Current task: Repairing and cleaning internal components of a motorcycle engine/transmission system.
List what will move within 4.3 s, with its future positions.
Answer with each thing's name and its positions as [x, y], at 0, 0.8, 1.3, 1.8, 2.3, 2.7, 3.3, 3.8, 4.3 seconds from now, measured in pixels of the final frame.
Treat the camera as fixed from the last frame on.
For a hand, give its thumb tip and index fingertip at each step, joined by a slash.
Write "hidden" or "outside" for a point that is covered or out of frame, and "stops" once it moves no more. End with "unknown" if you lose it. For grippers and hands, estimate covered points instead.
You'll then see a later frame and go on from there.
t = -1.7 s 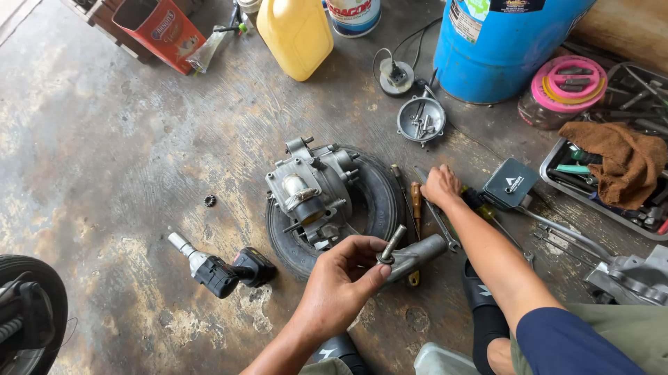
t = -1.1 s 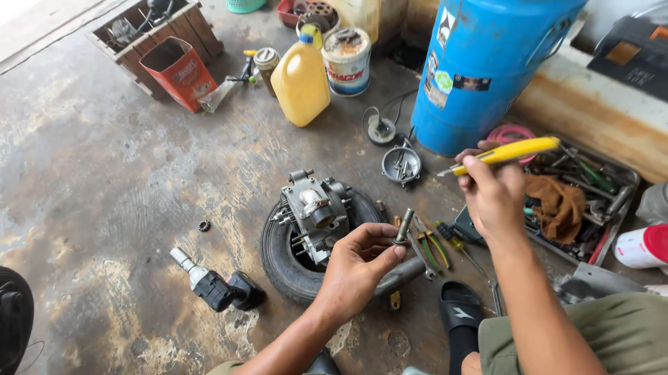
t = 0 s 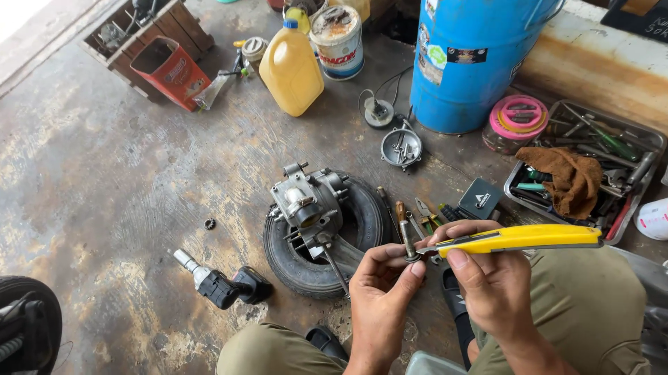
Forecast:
yellow and grey utility knife: [514, 237] [479, 238] [474, 241] [478, 259] [477, 267] [476, 270] [478, 266] stops
metal bolt with washer: [408, 243] [390, 239] stops
left hand: [418, 270]/[408, 252] [401, 266]/[390, 250] [400, 267]/[387, 253] [402, 268]/[389, 253] [402, 265]/[386, 254] [402, 265]/[386, 256] [404, 268]/[388, 253] [400, 268]/[377, 251] [402, 270]/[379, 254]
right hand: [454, 259]/[451, 234] [426, 257]/[424, 235] [420, 258]/[419, 238] [417, 264]/[424, 243] stops

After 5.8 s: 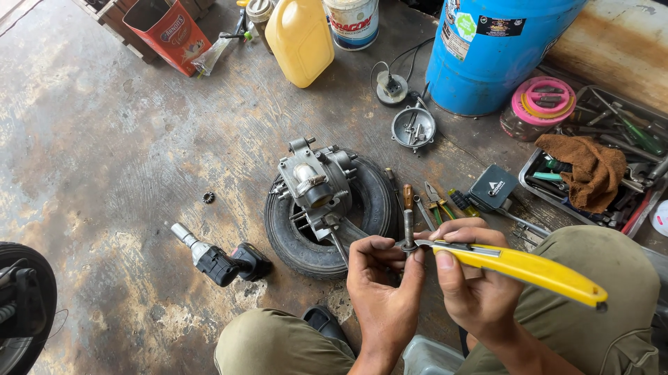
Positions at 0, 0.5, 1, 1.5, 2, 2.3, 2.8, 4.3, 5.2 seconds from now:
yellow and grey utility knife: [514, 264] [515, 257] [492, 281] [490, 277] [502, 268] [502, 266] [496, 271] [519, 260] [516, 264]
right hand: [440, 255]/[452, 237] [439, 257]/[452, 234] [418, 262]/[437, 241] [419, 261]/[435, 241] [433, 256]/[448, 237] [430, 255]/[444, 237] [423, 259]/[439, 238] [444, 253]/[454, 233] [441, 256]/[452, 235]

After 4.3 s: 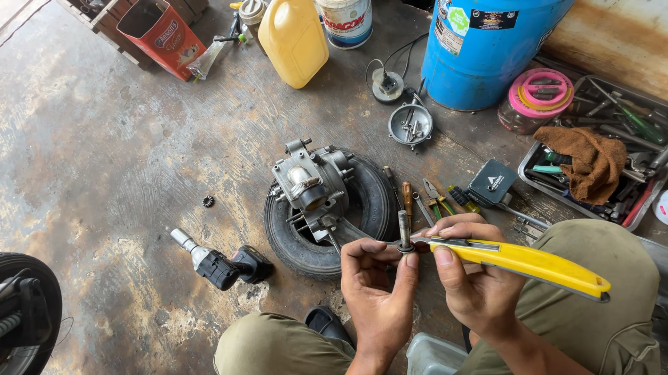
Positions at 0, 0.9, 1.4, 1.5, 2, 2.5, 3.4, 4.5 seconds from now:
yellow and grey utility knife: [514, 258] [511, 262] [504, 268] [507, 268] [500, 268] [510, 264] [516, 259] [512, 266]
right hand: [439, 253]/[448, 233] [436, 256]/[446, 234] [429, 256]/[442, 238] [433, 257]/[447, 236] [426, 257]/[440, 238] [435, 257]/[446, 237] [441, 254]/[451, 234] [435, 257]/[447, 239]

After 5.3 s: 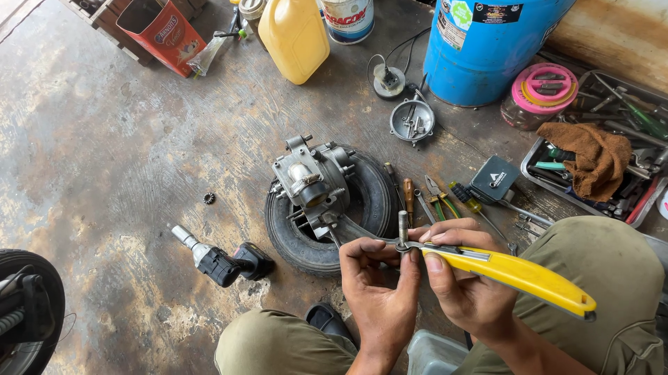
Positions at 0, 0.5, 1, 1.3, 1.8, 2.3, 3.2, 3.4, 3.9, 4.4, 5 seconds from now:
yellow and grey utility knife: [503, 268] [504, 268] [508, 267] [506, 268] [505, 262] [521, 262] [505, 268] [513, 261] [508, 267] stops
right hand: [427, 258]/[438, 239] [428, 259]/[438, 240] [432, 256]/[442, 237] [432, 256]/[442, 237] [432, 249]/[445, 230] [445, 254]/[453, 235] [427, 255]/[440, 238] [439, 250]/[450, 234] [432, 255]/[442, 238] stops

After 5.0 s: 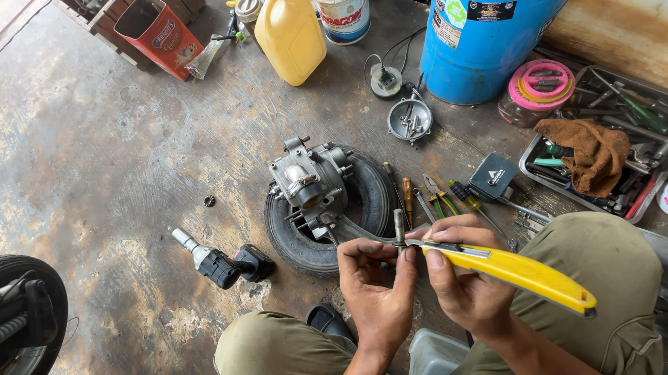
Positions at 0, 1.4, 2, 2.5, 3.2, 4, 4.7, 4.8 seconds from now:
yellow and grey utility knife: [504, 267] [502, 261] [498, 265] [514, 256] [512, 259] [500, 268] [491, 279] [490, 276]

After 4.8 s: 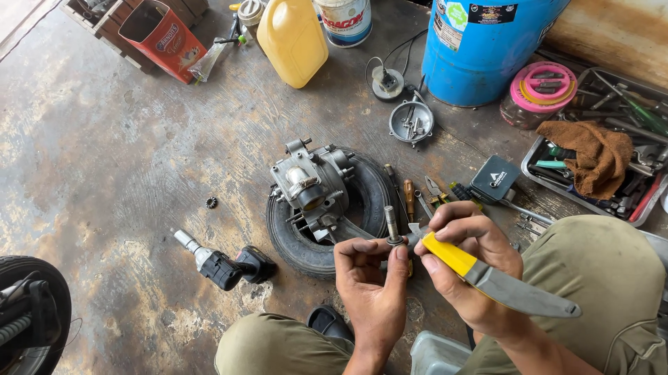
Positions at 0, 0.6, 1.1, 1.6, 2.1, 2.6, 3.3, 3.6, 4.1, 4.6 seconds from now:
yellow and grey utility knife: [491, 278] [473, 282] [470, 277] [477, 274] [486, 273] [487, 273] [491, 273] [486, 271] [495, 269] [496, 264]
left hand: [401, 255]/[374, 249] [398, 253]/[371, 249] [399, 253]/[374, 248] [401, 254]/[376, 253] [403, 254]/[379, 258] stops
right hand: [428, 266]/[440, 240] [412, 267]/[427, 242] [409, 266]/[423, 241] [416, 262]/[427, 239] [422, 259]/[434, 239] [422, 262]/[434, 240] [427, 261]/[438, 239] [422, 261]/[433, 239] [432, 257]/[442, 236] [433, 255]/[441, 234]

